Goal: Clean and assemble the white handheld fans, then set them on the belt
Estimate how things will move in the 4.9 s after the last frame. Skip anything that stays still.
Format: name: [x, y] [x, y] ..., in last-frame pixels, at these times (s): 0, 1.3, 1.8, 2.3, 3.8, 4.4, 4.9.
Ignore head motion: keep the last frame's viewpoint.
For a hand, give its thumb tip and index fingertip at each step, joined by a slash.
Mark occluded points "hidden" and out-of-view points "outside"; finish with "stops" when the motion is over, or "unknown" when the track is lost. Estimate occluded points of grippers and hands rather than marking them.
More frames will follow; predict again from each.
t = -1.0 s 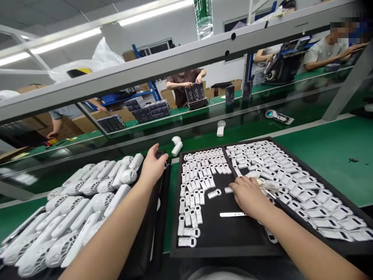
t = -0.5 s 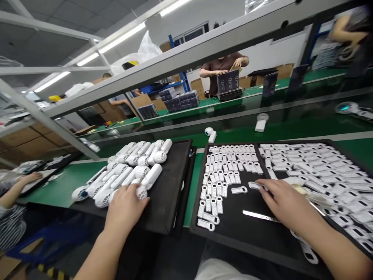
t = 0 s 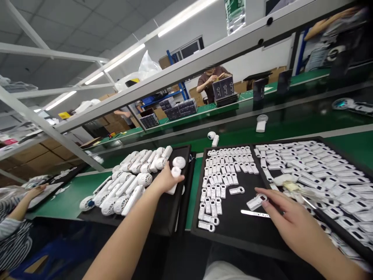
white handheld fan: [175, 173] [237, 207] [207, 206] [219, 186] [223, 129] stops
small white cover plate: [256, 202] [244, 236] [207, 235] [219, 212] hidden hidden hidden
small white cover plate: [237, 191] [237, 191] [237, 191] hidden [237, 192] [244, 196] [235, 186]
padded mallet with black handle: [306, 199] [306, 199] hidden hidden [295, 193] stops
left hand: [180, 176]/[166, 161] [246, 258]/[230, 200] [218, 266]/[211, 220] [227, 238]/[219, 196] unknown
right hand: [264, 200]/[255, 194] [243, 238]/[240, 226] unknown

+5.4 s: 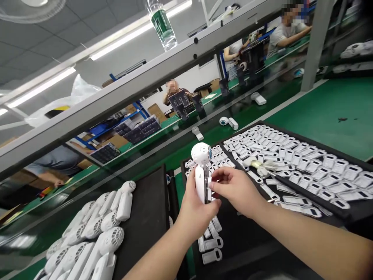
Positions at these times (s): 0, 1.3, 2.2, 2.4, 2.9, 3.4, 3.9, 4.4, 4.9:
white handheld fan: [202, 171] [179, 182] [179, 176] [174, 177] [175, 175] [184, 145] stops
white handheld fan: [126, 200] [126, 200] [126, 200] [126, 200] [126, 200] [134, 195] [141, 190] [202, 172] [210, 175]
small white cover plate: [210, 185] [194, 184] [194, 181] [190, 185] [186, 178] hidden hidden hidden hidden
small white cover plate: hidden hidden hidden hidden hidden [220, 180] [230, 196] [226, 185] [218, 188]
padded mallet with black handle: [271, 173] [273, 171] [225, 204] [255, 194] [252, 179] [267, 160] stops
left hand: [219, 199]/[197, 167] [204, 193]/[199, 178] [206, 200]/[200, 179] [194, 189]/[194, 177] [193, 182]/[190, 173] unknown
right hand: [208, 185]/[211, 179] [279, 175]/[287, 181] [236, 209]/[240, 216] [240, 215]/[238, 218] [262, 185]/[267, 189] [232, 182]/[217, 181] [235, 188]/[228, 193] [224, 182]/[223, 176] [218, 185]/[218, 176]

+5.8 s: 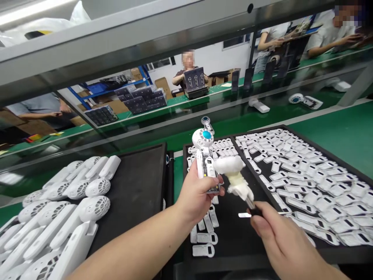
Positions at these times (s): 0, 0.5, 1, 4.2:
white handheld fan: [206, 159] [208, 151] [206, 158] [192, 127]
white handheld fan: [83, 232] [83, 232] [83, 232] [109, 240]
padded mallet with black handle: [245, 194] [245, 195] [265, 188] [269, 169]
left hand: [222, 180]/[213, 159] [223, 182]/[212, 158] [220, 179]/[211, 162] [107, 265]/[110, 243]
right hand: [254, 215]/[248, 211] [255, 217]/[246, 218] [270, 213]/[261, 209] [242, 187]/[236, 189]

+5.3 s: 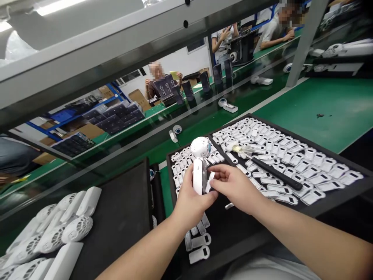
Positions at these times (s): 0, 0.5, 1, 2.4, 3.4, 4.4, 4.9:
white handheld fan: [200, 164] [193, 167] [184, 162] [193, 124] stops
white handheld fan: hidden hidden hidden hidden hidden [199, 169] [188, 168]
small white cover plate: [210, 181] [197, 174] [187, 168] hidden hidden hidden hidden
small white cover plate: hidden hidden hidden [213, 193] [227, 198] [205, 183] [194, 175]
left hand: [219, 191]/[200, 163] [206, 184]/[198, 165] [195, 181]/[188, 164] [88, 228]/[68, 240] unknown
right hand: [209, 182]/[207, 172] [247, 162]/[254, 154] unknown

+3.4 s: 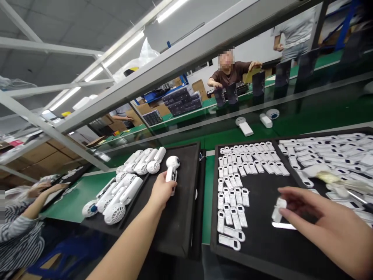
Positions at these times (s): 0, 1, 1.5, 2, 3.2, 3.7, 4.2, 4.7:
white handheld fan: hidden [259, 165] [242, 158] [243, 155] [240, 159] [244, 165] [244, 166] [234, 161]
small white cover plate: [279, 209] [259, 181] [247, 168] [247, 164] [244, 169] [248, 180] [247, 179] [238, 173]
padded mallet with black handle: [347, 191] [347, 191] [350, 186] [278, 198] [371, 241] [308, 214] [308, 218] [352, 189]
right hand: [281, 207]/[280, 197] [258, 178]/[258, 174] [358, 192]/[361, 202] [293, 212]/[293, 223] [301, 216]/[302, 231] [294, 214]/[293, 225] [300, 219]/[293, 225] [351, 206]/[370, 220]

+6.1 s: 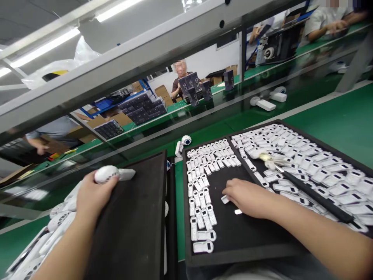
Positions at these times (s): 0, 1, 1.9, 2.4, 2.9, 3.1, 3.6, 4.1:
white handheld fan: [114, 175] [203, 162] [200, 159] [194, 161] [194, 157] [194, 162] [200, 163] [188, 164]
small white cover plate: [226, 199] [219, 190] [206, 169] [203, 167] [202, 167] [201, 171] [204, 175] [198, 170]
padded mallet with black handle: [276, 166] [276, 166] [275, 165] [281, 176] [293, 198] [229, 187] [245, 182] [255, 178]
left hand: [116, 174]/[102, 171] [211, 187]/[202, 163] [214, 178]/[208, 161] [208, 177]/[204, 162] [206, 183]/[203, 161] [207, 186]/[206, 163] [210, 195]/[207, 170] [208, 170]/[204, 163]
right hand: [228, 195]/[225, 199] [223, 189]/[220, 183] [273, 170]/[280, 163] unknown

